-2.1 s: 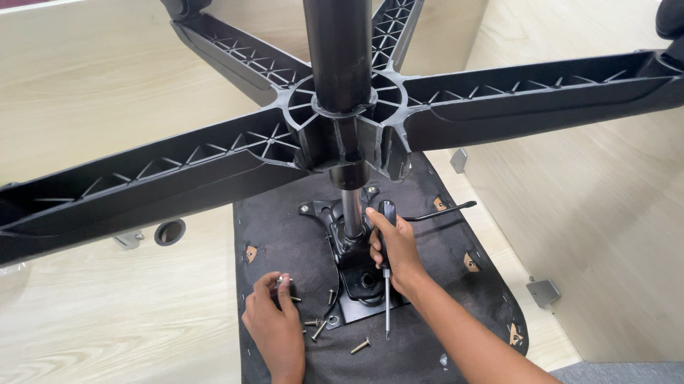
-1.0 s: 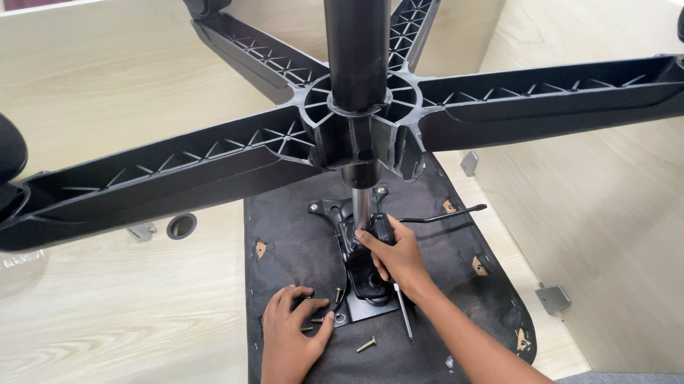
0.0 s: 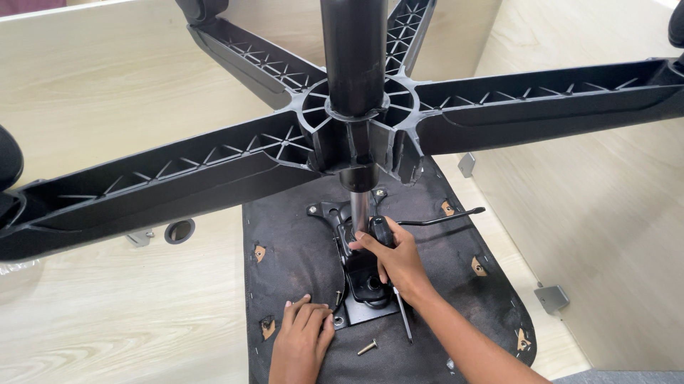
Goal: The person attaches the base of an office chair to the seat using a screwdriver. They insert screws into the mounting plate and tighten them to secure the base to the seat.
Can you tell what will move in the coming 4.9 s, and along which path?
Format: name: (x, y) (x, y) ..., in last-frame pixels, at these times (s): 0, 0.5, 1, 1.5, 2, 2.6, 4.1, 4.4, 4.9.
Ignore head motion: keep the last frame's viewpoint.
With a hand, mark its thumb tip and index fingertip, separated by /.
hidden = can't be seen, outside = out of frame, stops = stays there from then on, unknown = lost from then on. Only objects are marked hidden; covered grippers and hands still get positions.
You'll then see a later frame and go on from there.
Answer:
silver screw: (339, 299) (339, 299) (336, 305) (333, 311) (337, 321) hidden hidden (340, 324) (343, 322)
silver screw: hidden hidden hidden hidden (308, 308) (322, 301) stops
left hand: (332, 319)/(327, 313) (331, 317)/(323, 301) (339, 289)/(335, 279) (337, 316)/(331, 298) (335, 328)/(335, 315) (331, 329)/(341, 316) (345, 330)/(342, 313) (339, 327)/(339, 314) (343, 330)/(343, 319)

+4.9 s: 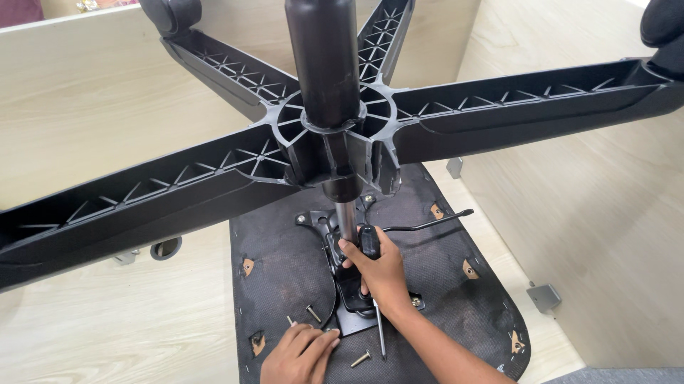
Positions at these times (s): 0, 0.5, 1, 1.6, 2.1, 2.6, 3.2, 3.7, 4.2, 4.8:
black-handled screwdriver: (374, 284) (374, 284) (376, 285) (372, 284) (349, 270) (338, 286) (321, 307) (305, 341) (308, 319) (304, 328)
left hand: (334, 342)/(334, 331) (336, 340)/(330, 328) (332, 335)/(324, 328) (333, 341)/(329, 327) (334, 339)/(325, 323) (331, 339)/(321, 331) (318, 338)/(318, 325) (319, 344)/(318, 319) (326, 335)/(321, 310) (328, 336)/(325, 307)
right hand: (342, 242)/(352, 236) (342, 243)/(351, 239) (343, 243)/(351, 237) (348, 240)/(356, 257) (317, 256)/(336, 254) (305, 274)/(330, 273) (282, 319)/(305, 291) (282, 365)/(279, 319) (293, 343)/(282, 320) (279, 353)/(265, 336)

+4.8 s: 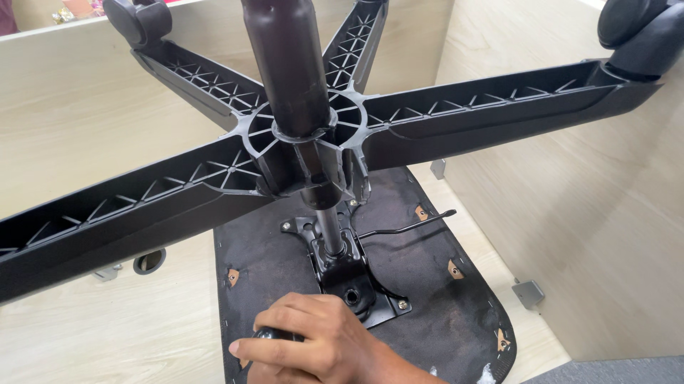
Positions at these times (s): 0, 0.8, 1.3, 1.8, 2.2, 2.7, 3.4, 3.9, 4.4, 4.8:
black-handled screwdriver: (280, 339) (303, 306) (305, 304) (309, 307) (316, 313) (319, 310) (301, 333) (306, 327) (310, 326) (301, 334)
left hand: (315, 343)/(312, 314) (309, 348)/(309, 321) (312, 350)/(310, 326) (308, 347)/(309, 330) stops
right hand: (254, 366)/(239, 349) (264, 324)/(273, 310) (269, 321)/(281, 304) (277, 320)/(284, 308) (294, 308)/(298, 302) (319, 285)/(318, 282) (296, 338)/(288, 318) (286, 328)/(289, 318) (292, 332)/(292, 324) (272, 353)/(282, 333)

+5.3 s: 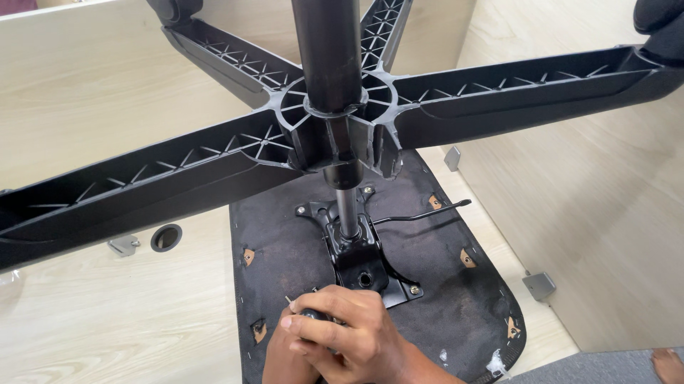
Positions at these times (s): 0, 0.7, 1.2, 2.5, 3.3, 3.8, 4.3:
black-handled screwdriver: (313, 319) (328, 305) (326, 306) (324, 304) (313, 311) (314, 313) (313, 303)
left hand: (329, 322)/(329, 307) (327, 335)/(323, 307) (330, 328)/(326, 310) (328, 331)/(321, 306) (329, 322)/(326, 307) (307, 303)/(297, 301) (323, 307)/(321, 291)
right hand: (289, 340)/(287, 320) (292, 320)/(310, 291) (290, 329)/(300, 299) (288, 319)/(305, 297) (289, 335)/(288, 315) (288, 337)/(287, 319) (292, 325)/(291, 307)

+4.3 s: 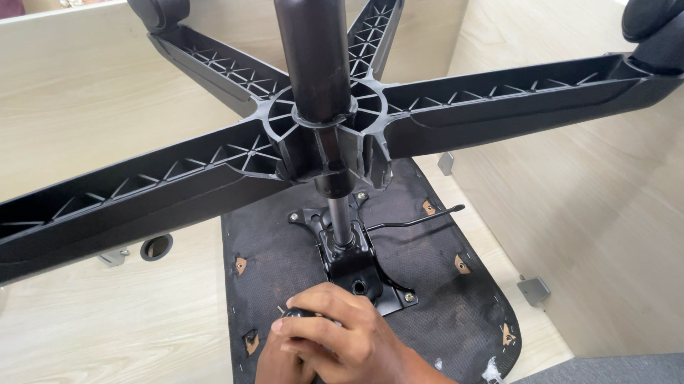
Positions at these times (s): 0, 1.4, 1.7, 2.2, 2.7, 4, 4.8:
black-handled screwdriver: (302, 320) (336, 286) (347, 275) (376, 299) (386, 287) (360, 242) (359, 242)
silver screw: hidden (359, 354) (359, 354) (371, 359) stops
silver screw: hidden (335, 340) (335, 340) (317, 329) (309, 327) hidden hidden
left hand: (316, 320)/(313, 303) (313, 339)/(325, 322) (336, 352)/(326, 326) (316, 331)/(315, 321) (303, 333)/(305, 320) (319, 328)/(314, 319) (311, 335)/(306, 319)
right hand: (282, 343)/(279, 326) (325, 282)/(317, 273) (339, 268)/(331, 262) (366, 233)/(361, 230) (334, 247)/(352, 225) (335, 244)/(349, 229) (334, 241)/(350, 226)

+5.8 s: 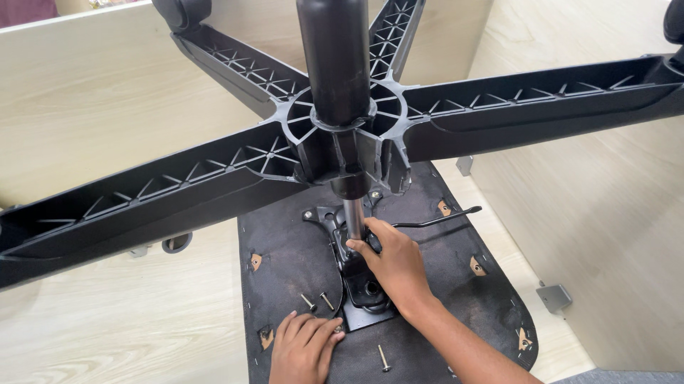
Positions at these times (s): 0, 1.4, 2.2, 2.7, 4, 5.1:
left hand: (339, 335)/(336, 322) (335, 340)/(339, 321) (335, 338)/(341, 322) (336, 338)/(337, 322) (336, 337)/(326, 330) (309, 322)/(300, 309)

